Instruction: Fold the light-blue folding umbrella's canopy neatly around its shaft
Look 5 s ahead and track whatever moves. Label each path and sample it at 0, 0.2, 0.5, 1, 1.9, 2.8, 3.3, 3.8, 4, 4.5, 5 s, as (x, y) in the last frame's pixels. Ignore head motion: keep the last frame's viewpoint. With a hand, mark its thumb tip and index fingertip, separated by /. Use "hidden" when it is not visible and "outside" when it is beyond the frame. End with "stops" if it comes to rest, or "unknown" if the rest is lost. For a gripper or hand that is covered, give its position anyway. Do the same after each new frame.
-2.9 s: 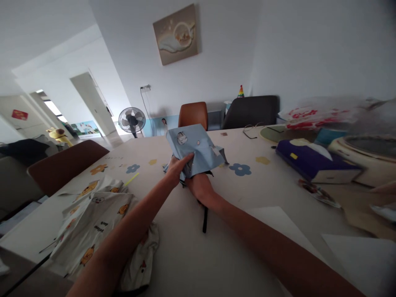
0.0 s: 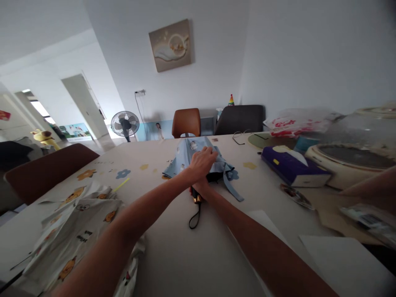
left hand: (212, 158)/(215, 160) (212, 151)/(215, 152) (187, 139)/(186, 139) (162, 162)/(161, 162) (175, 149)/(173, 145) unknown

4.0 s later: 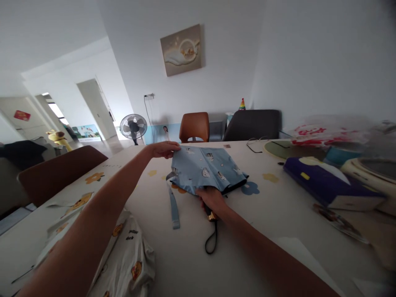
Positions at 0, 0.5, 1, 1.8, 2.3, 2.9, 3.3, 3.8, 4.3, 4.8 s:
light-blue folding umbrella: (205, 172) (205, 172) (207, 172) (201, 173) (198, 173) (192, 173) (188, 176) (195, 170) stops
left hand: (180, 149)/(178, 148) (176, 159)/(176, 157) (202, 180)/(216, 183) (196, 180)/(205, 177) (196, 182)/(203, 180) (191, 185)/(203, 181) (196, 186)/(199, 188) (186, 180)/(189, 158) (174, 162)/(174, 168) (173, 169)/(172, 171)
right hand: (198, 192)/(200, 199) (196, 192)/(201, 199) (195, 192)/(199, 196) (198, 182)/(200, 194) (196, 184)/(200, 193) (192, 195)/(196, 200) (188, 200)/(191, 204) (193, 190)/(199, 194) (194, 192)/(200, 198) (194, 191)/(199, 195)

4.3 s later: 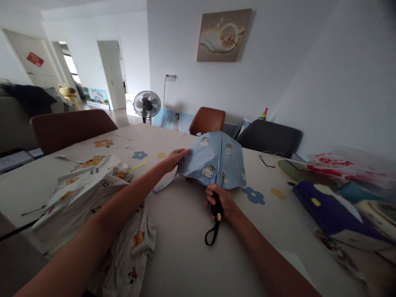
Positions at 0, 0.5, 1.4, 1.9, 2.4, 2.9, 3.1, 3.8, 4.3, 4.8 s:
light-blue folding umbrella: (215, 163) (214, 165) (221, 167) (226, 170) (223, 170) (225, 171) (225, 171) (226, 172) (214, 168) (213, 169)
left hand: (193, 151)/(189, 157) (186, 157)/(184, 159) (198, 181)/(200, 187) (219, 162)/(226, 160) (241, 159)/(249, 158) (242, 177)/(245, 179) (245, 171)/(246, 174) (207, 142)/(211, 143) (179, 159)/(183, 161) (173, 163)/(180, 167)

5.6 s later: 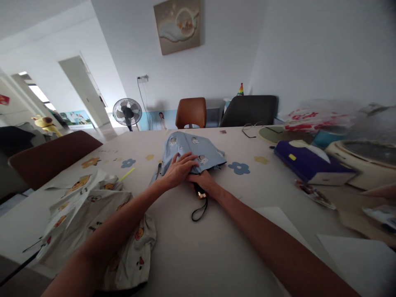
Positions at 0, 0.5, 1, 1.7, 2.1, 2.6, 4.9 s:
left hand: (190, 166)/(197, 166) (189, 166)/(196, 164) (179, 171)/(183, 161) (143, 163)/(146, 157) (135, 162)/(138, 158) (148, 156)/(150, 151) unknown
right hand: (186, 178)/(190, 179) (195, 160)/(189, 176) (191, 166)/(191, 176) (191, 165)/(193, 174) (192, 164)/(193, 174) (191, 166)/(192, 176) (189, 171)/(192, 178)

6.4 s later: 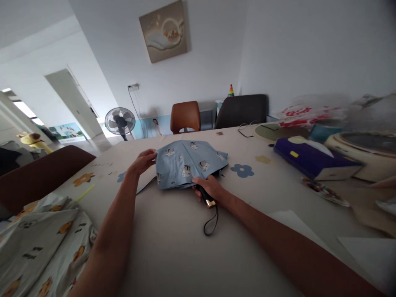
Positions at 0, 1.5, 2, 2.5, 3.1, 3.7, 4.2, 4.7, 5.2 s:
light-blue folding umbrella: (191, 165) (203, 159) (202, 164) (201, 161) (203, 162) (203, 165) (202, 164) (200, 166) (198, 164)
right hand: (192, 179)/(196, 185) (190, 180)/(193, 188) (188, 184)/(190, 189) (191, 185)/(194, 188) (190, 184)/(195, 187) (190, 187)/(194, 191) stops

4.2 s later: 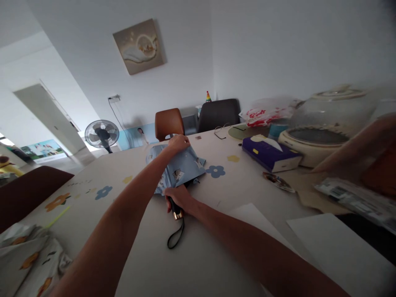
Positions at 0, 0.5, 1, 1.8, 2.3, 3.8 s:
left hand: (187, 144)/(189, 144) (183, 151)/(175, 151) (180, 144)/(174, 144) (185, 131)/(187, 129) (183, 133)/(184, 133) (194, 169)/(195, 167)

